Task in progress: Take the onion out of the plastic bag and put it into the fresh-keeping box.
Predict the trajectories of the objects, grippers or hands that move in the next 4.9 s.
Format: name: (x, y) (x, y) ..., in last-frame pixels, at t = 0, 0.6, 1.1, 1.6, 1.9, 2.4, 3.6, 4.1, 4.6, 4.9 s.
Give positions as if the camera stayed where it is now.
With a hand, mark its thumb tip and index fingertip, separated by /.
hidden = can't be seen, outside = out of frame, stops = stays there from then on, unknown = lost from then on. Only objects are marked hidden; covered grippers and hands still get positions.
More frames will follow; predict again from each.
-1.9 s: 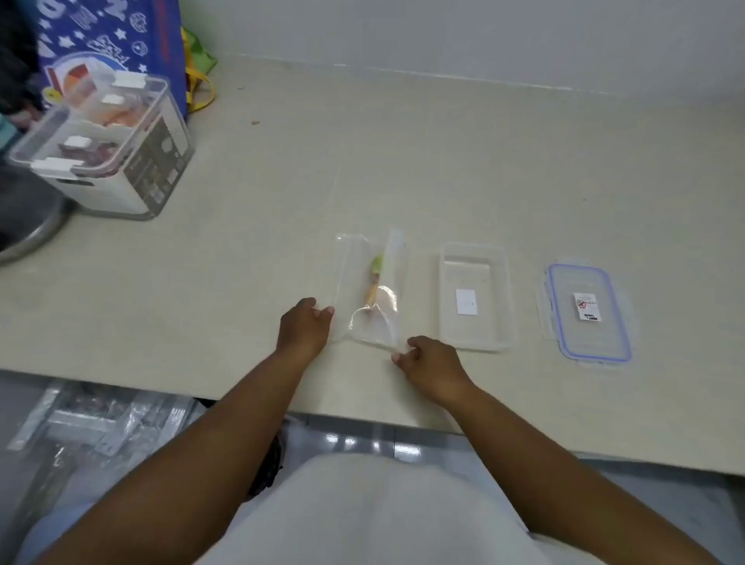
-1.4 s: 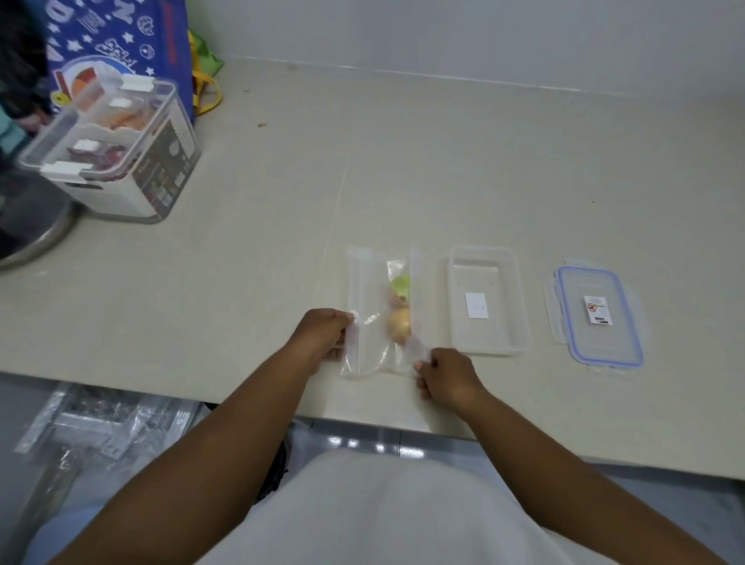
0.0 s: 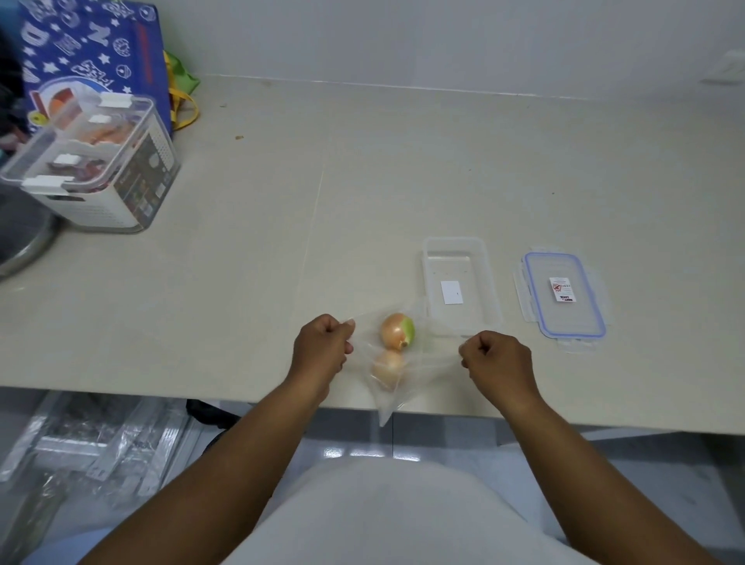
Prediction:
golden-brown onion: (388, 368) (391, 369) (387, 369) (389, 370) (397, 344) (452, 296) (443, 258) stops
onion with green patch: (397, 331) (391, 328) (398, 327) (407, 329) (404, 332) (401, 338) (390, 347) (453, 291) (451, 299) (445, 289)
left hand: (353, 324)/(344, 340) (367, 356)/(365, 345) (366, 361)/(363, 351) (367, 359)/(364, 349) stops
right hand: (467, 347)/(463, 361) (398, 359)/(383, 340) (403, 380)/(386, 362) (397, 377)/(387, 364) (398, 367)/(388, 331) (454, 303)/(457, 302) (387, 364)/(386, 332) (456, 303)/(463, 284) (442, 307)/(455, 286) (455, 299)/(457, 282)

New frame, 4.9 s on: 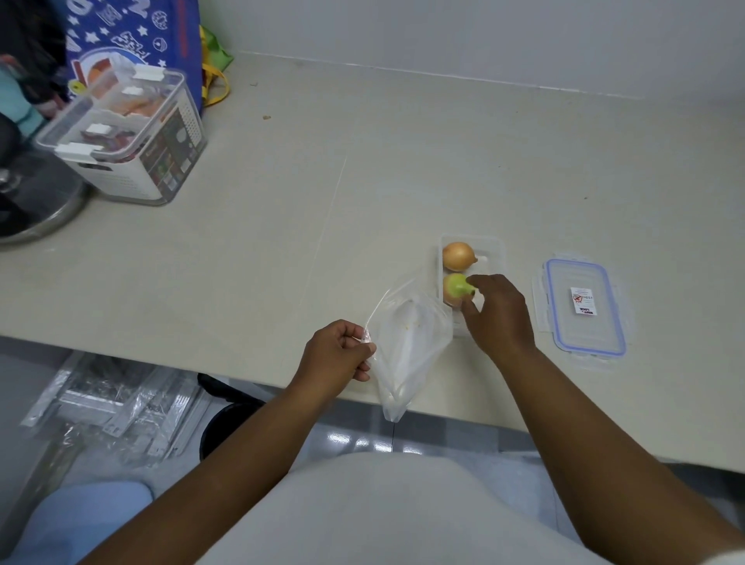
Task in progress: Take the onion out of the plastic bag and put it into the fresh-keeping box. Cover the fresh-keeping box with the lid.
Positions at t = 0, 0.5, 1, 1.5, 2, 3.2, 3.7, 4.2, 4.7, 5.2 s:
clear plastic zip bag: (406, 345) (378, 349) (358, 346) (343, 305) (331, 288) stops
clear lid with blue rim: (584, 306) (584, 306) (584, 306) (584, 306) (584, 306) (590, 306) (602, 320) (493, 283) (475, 275) (476, 281)
left hand: (369, 347)/(365, 342) (357, 330)/(348, 336) (326, 376)/(308, 353) (312, 349)/(308, 318) (311, 334)/(305, 304) (571, 319)/(541, 309) (562, 324)/(553, 316) (472, 281)/(442, 280) (454, 280)/(428, 271) (453, 285)/(425, 275)
right hand: (465, 300)/(469, 283) (392, 355)/(386, 326) (377, 404)/(380, 359) (348, 353)/(352, 314) (339, 338)/(344, 298) (622, 327)/(637, 335) (622, 340)/(639, 355) (520, 301)/(551, 265) (497, 290)/(514, 262) (499, 293)/(516, 267)

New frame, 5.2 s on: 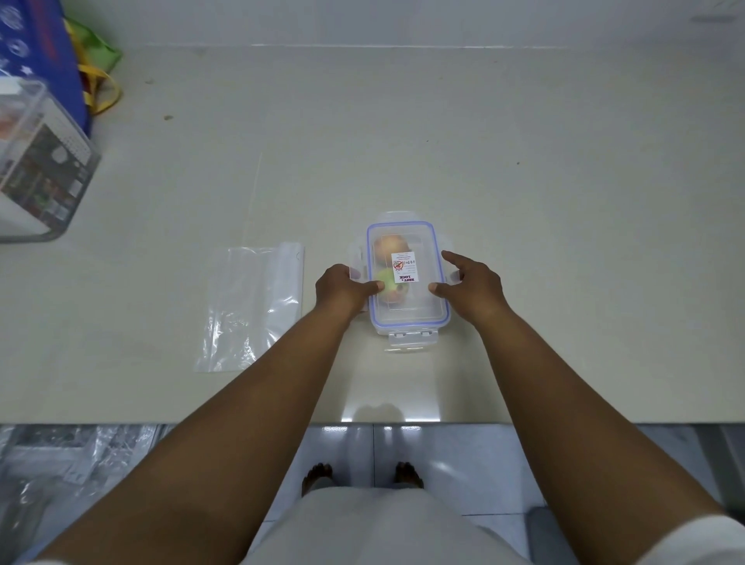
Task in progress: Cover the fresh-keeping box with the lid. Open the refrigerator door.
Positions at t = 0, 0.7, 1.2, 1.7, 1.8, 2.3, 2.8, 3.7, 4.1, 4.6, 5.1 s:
golden-brown onion: (390, 249) (390, 249) (390, 249) (368, 272) (354, 296) (349, 329) (358, 338) (360, 314) stops
onion with green patch: (391, 287) (391, 287) (391, 287) (384, 309) (385, 327) (388, 345) (398, 346) (399, 323) stops
clear plastic food box: (406, 287) (406, 287) (406, 287) (396, 306) (392, 320) (388, 339) (396, 336) (397, 313) (395, 310) (404, 310) (404, 310)
clear lid with blue rim: (407, 274) (407, 274) (406, 274) (395, 294) (391, 309) (388, 325) (397, 322) (398, 299) (395, 295) (409, 296) (409, 296)
left hand: (382, 283)/(354, 275) (390, 280)/(367, 274) (388, 279)/(368, 280) (381, 320)/(366, 328) (373, 340)/(359, 355) (345, 329)/(323, 327) (348, 338)/(327, 333) (353, 313)/(338, 313) (351, 310)/(337, 314) (389, 341)/(381, 320) outside
right hand: (430, 284)/(446, 252) (423, 280)/(444, 276) (423, 275)/(440, 277) (418, 281)/(416, 276) (412, 288)/(404, 278) (428, 304)/(435, 286) (449, 328)/(470, 342) (446, 301)/(460, 311) (452, 299)/(461, 323) (502, 398)/(522, 384) outside

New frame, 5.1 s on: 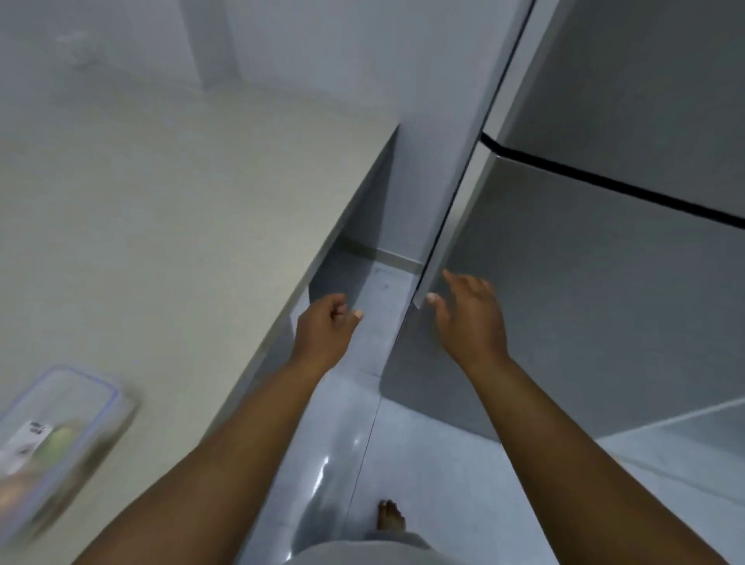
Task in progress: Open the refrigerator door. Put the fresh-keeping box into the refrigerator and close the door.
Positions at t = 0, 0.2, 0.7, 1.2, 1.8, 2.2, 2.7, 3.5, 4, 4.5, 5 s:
onion with green patch: (56, 446) (56, 446) (56, 446) (56, 446) (56, 446) (56, 446) (56, 446) (56, 446) (56, 446) (56, 446) (78, 444)
clear plastic food box: (52, 460) (52, 460) (52, 460) (52, 460) (52, 460) (52, 460) (52, 460) (52, 460) (52, 460) (52, 460) (87, 433)
clear lid with blue rim: (35, 443) (35, 443) (35, 443) (35, 443) (35, 443) (35, 443) (35, 443) (35, 443) (35, 443) (35, 443) (80, 424)
grey lower refrigerator door: (570, 309) (570, 309) (670, 292) (693, 330) (735, 516) outside outside (618, 504) stops
left hand: (365, 309)/(355, 305) (428, 266)/(415, 259) (479, 226)/(469, 210) (469, 269)/(457, 250) (535, 517)/(529, 513) outside outside outside outside/(202, 529) outside outside/(5, 491)
right hand: (442, 289)/(456, 270) (502, 227)/(522, 203) (535, 197)/(546, 171) (510, 227)/(550, 206) (601, 477)/outside outside unknown

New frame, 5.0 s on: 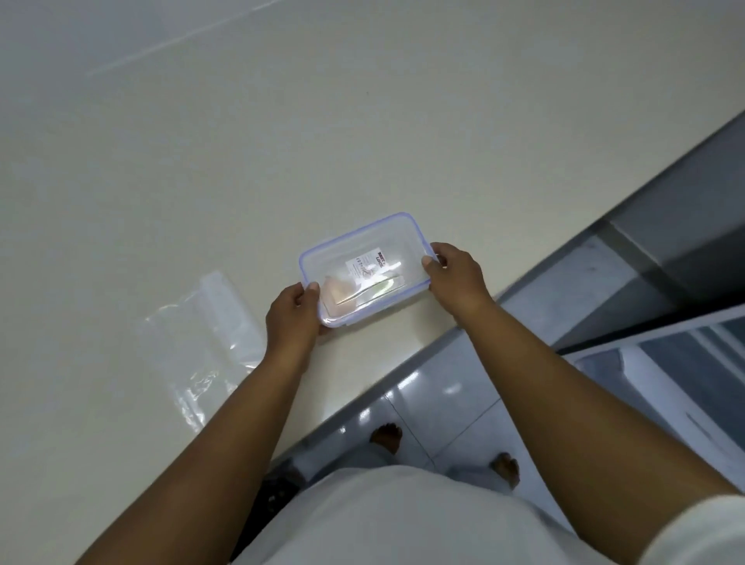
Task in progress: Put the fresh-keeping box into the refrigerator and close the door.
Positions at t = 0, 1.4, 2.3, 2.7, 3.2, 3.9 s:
golden-brown onion: (338, 295) outside outside outside outside hidden
onion with green patch: (380, 285) outside outside outside outside hidden
clear plastic food box: (369, 276) outside outside outside stops
clear lid with blue rim: (367, 267) outside outside outside stops
left hand: (315, 284)/(324, 290) outside outside outside/(743, 365) outside unknown
right hand: (433, 260)/(427, 256) outside outside outside outside unknown

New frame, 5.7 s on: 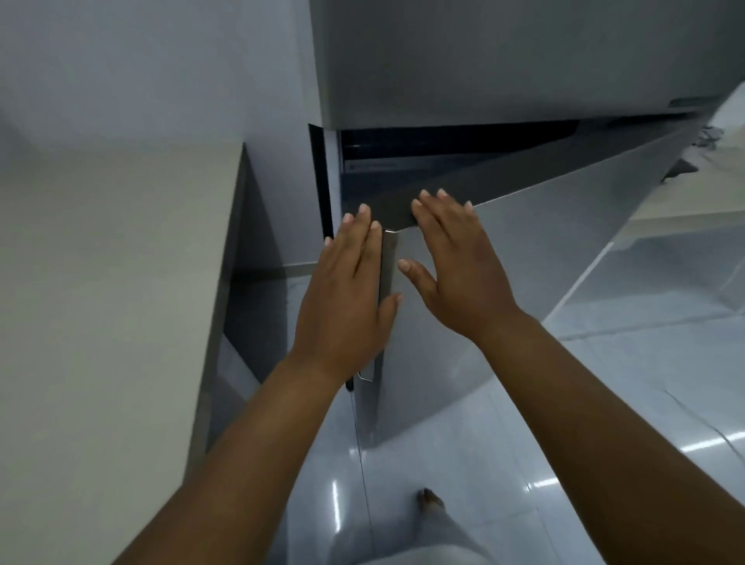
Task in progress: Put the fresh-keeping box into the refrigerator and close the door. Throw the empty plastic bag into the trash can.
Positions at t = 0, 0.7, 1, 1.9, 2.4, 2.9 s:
grey lower refrigerator door: (524, 250) (469, 214) (461, 213) (461, 213) hidden hidden
left hand: (400, 291)/(373, 221) (369, 219)/(323, 191) (361, 220)/(319, 192) outside outside outside
right hand: (404, 257)/(421, 203) (377, 213)/(371, 156) (373, 214)/(368, 158) outside outside outside

